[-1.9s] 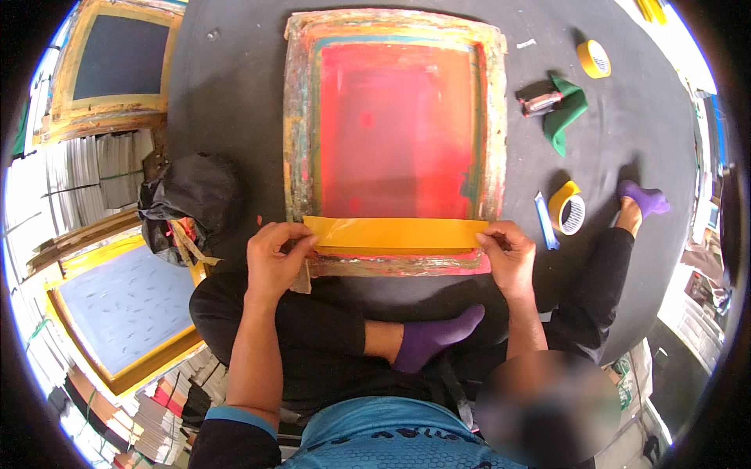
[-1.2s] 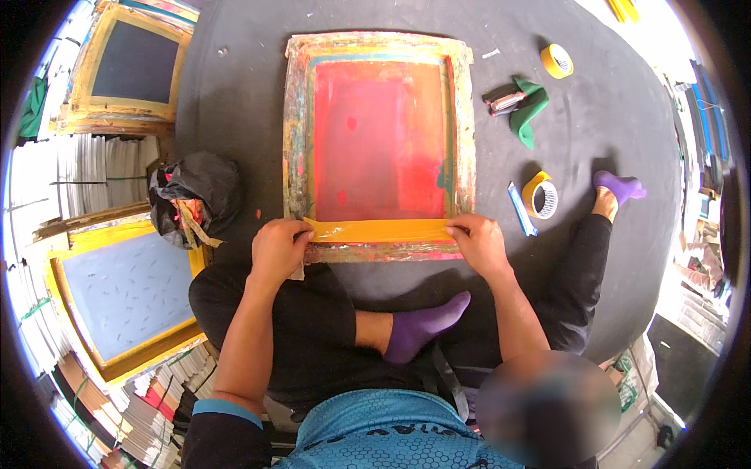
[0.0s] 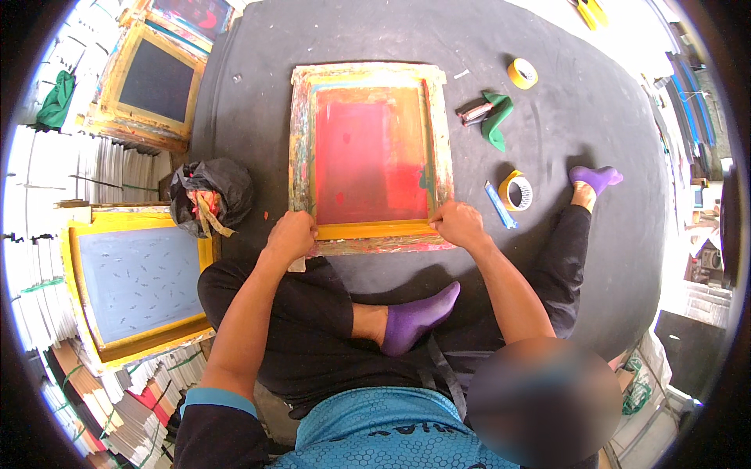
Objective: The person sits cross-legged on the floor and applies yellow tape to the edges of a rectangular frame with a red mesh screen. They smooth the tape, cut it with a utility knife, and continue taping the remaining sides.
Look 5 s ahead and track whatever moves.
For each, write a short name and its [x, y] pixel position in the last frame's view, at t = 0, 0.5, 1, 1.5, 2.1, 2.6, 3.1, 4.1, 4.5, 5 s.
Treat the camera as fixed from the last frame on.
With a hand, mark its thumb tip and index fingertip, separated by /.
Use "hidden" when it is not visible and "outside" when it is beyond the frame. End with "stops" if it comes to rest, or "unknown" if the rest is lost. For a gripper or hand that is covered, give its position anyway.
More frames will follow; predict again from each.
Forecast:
left hand: [311, 235]/[313, 231] [312, 234]/[313, 231] [313, 234]/[310, 231] [328, 255]/[321, 227] [319, 268]/[321, 243] [320, 269]/[319, 246] [352, 268]/[354, 246] [325, 259]/[326, 241] [325, 236]/[324, 222] [317, 229]/[321, 221]
right hand: [435, 225]/[434, 222] [435, 224]/[436, 223] [436, 227]/[434, 224] [431, 251]/[431, 214] [434, 258]/[438, 236] [434, 259]/[430, 239] [374, 258]/[371, 243] [432, 249]/[433, 231] [431, 235]/[432, 217] [433, 227]/[433, 216]

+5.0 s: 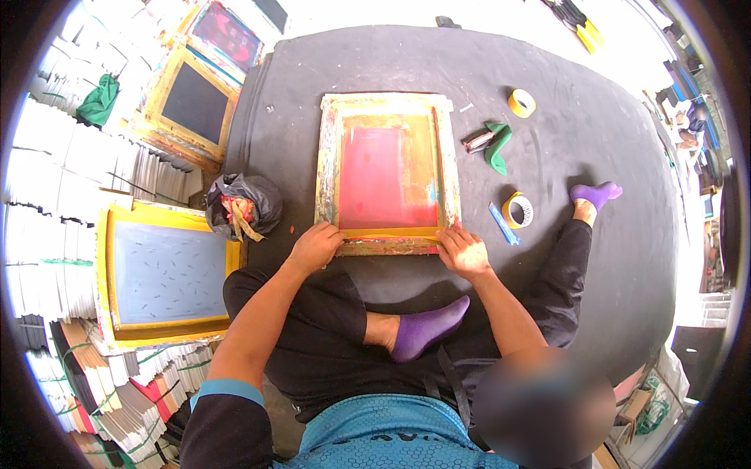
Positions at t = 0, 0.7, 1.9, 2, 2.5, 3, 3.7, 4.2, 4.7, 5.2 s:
wooden frame with red mesh screen: [387, 172] [387, 172] [387, 172] [387, 172] [387, 172] [386, 170] [416, 161] [392, 155] [389, 157] [389, 170]
left hand: [337, 245]/[341, 237] [329, 254]/[332, 245] [369, 263]/[347, 232] [365, 263]/[343, 232] [371, 266]/[351, 232] [330, 244]/[309, 237] [334, 189]/[315, 187] [352, 213]/[336, 211] [321, 193]/[314, 189] [321, 220]/[304, 211]

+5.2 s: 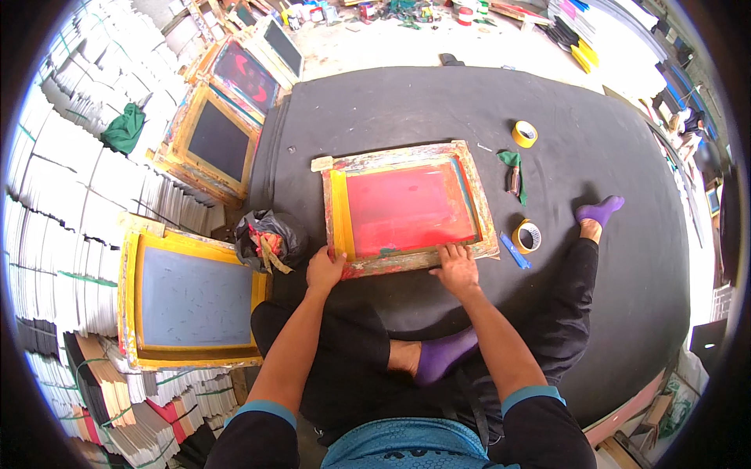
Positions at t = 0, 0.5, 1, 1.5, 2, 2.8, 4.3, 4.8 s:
wooden frame with red mesh screen: [405, 206] [407, 224] stops
yellow tape roll: [526, 237] [526, 237] [526, 237] [526, 237] [526, 237] [526, 237] [500, 223] [449, 275]
left hand: [342, 255]/[326, 247] [336, 247]/[323, 244] [342, 250]/[331, 246] [340, 250]/[331, 249] [335, 245]/[324, 245] [364, 285]/[361, 265] [404, 270]/[398, 255] [454, 255]/[445, 244]
right hand: [429, 272]/[437, 244] [413, 284]/[429, 264] [342, 203]/[351, 180] [343, 223]/[355, 202] [428, 284]/[436, 271] [452, 291]/[461, 268] [509, 220]/[511, 218] [451, 255]/[447, 250]

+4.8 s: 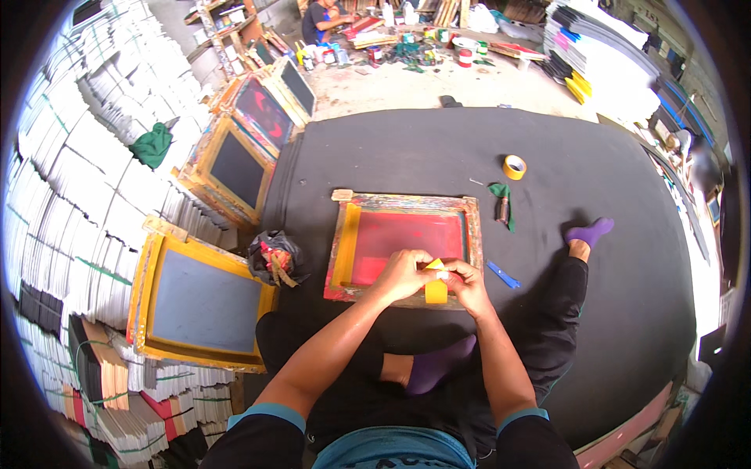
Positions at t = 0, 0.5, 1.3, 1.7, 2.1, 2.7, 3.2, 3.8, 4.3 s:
yellow tape roll: [437, 288] [416, 284] [441, 290] [491, 291] [495, 291] [492, 306] [494, 304] [500, 306] [495, 297]
long yellow tape strip: hidden hidden [394, 275] [404, 286] [411, 287] [414, 306] [415, 306] [417, 306] [416, 300]
left hand: [442, 272]/[434, 264] [419, 268]/[416, 265] [361, 263]/[361, 266] [332, 273]/[333, 276] [340, 275]/[340, 277] [347, 298]/[345, 301] [351, 300]/[348, 303] [343, 296]/[341, 300] [344, 293]/[339, 294]
right hand: [440, 273]/[437, 269] [424, 282]/[445, 252] [429, 302]/[438, 277] [481, 305]/[488, 282] [490, 305]/[496, 285] [488, 321]/[493, 302] [489, 318]/[496, 300] [492, 319]/[498, 302] [491, 300]/[498, 295]

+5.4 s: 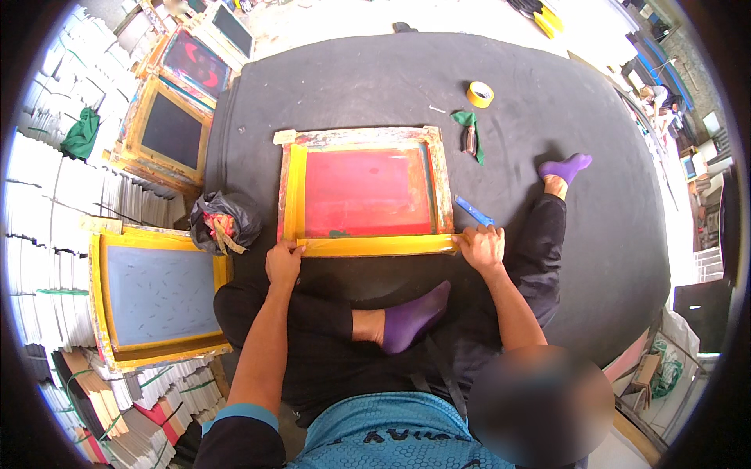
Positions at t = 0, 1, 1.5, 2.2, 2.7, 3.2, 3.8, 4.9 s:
yellow tape roll: [466, 243] [472, 246] [472, 246] [472, 246] [472, 246] [472, 246] [485, 234] [498, 188]
blue utility knife: [473, 211] [464, 206] [460, 214] [450, 248] [448, 247] [463, 251] [500, 224] [490, 219]
long yellow tape strip: [375, 245] [376, 243] [374, 242] [373, 242] [372, 243] [372, 242] [368, 244] [353, 251]
left hand: [303, 248]/[294, 246] [303, 247]/[294, 245] [302, 247]/[293, 244] [304, 246]/[295, 244] [304, 247]/[295, 244] [304, 246]/[295, 244] [301, 248]/[292, 245] [288, 242]/[281, 244]
right hand: [456, 238]/[468, 237] [459, 219]/[469, 208] [469, 215]/[471, 210] [448, 257]/[455, 241] [446, 255]/[450, 235] [459, 260]/[467, 239] [490, 227]/[500, 234] [421, 247]/[421, 235]

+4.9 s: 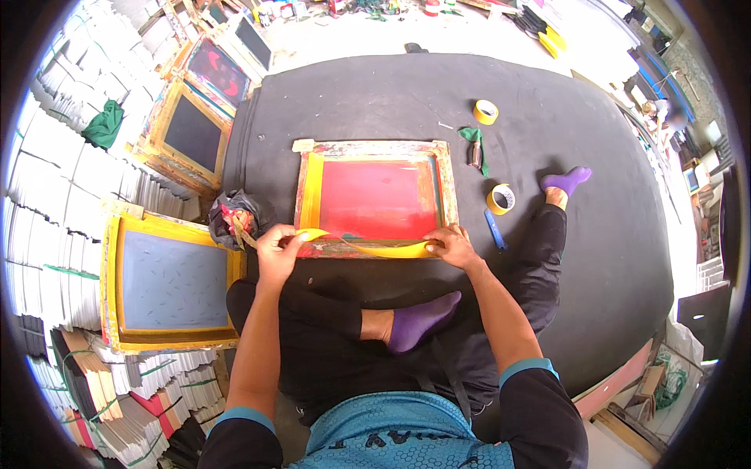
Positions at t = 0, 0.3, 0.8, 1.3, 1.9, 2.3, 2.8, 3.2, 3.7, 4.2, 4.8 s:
long yellow tape strip: [365, 249] [354, 248] [339, 211] [360, 210] [372, 203] [375, 221] [377, 230] [375, 232] [374, 233] [376, 239] [377, 240]
left hand: [305, 235]/[298, 237] [309, 217]/[300, 215] [305, 185]/[300, 187] [298, 185]/[293, 183] [281, 188]/[277, 189] [298, 214]/[295, 213] [308, 227]/[303, 227] [308, 229]/[302, 225] [308, 234]/[306, 230] [309, 241]/[310, 241] [309, 245]/[309, 245]
right hand: [428, 250]/[428, 239] [388, 248]/[389, 224] [371, 239]/[371, 239] [421, 240]/[424, 234] [468, 218]/[470, 217] [455, 222]/[457, 222] [450, 232]/[454, 227] [449, 235]/[452, 228] [448, 237]/[448, 233] [447, 241]/[445, 237] [447, 243]/[445, 242]

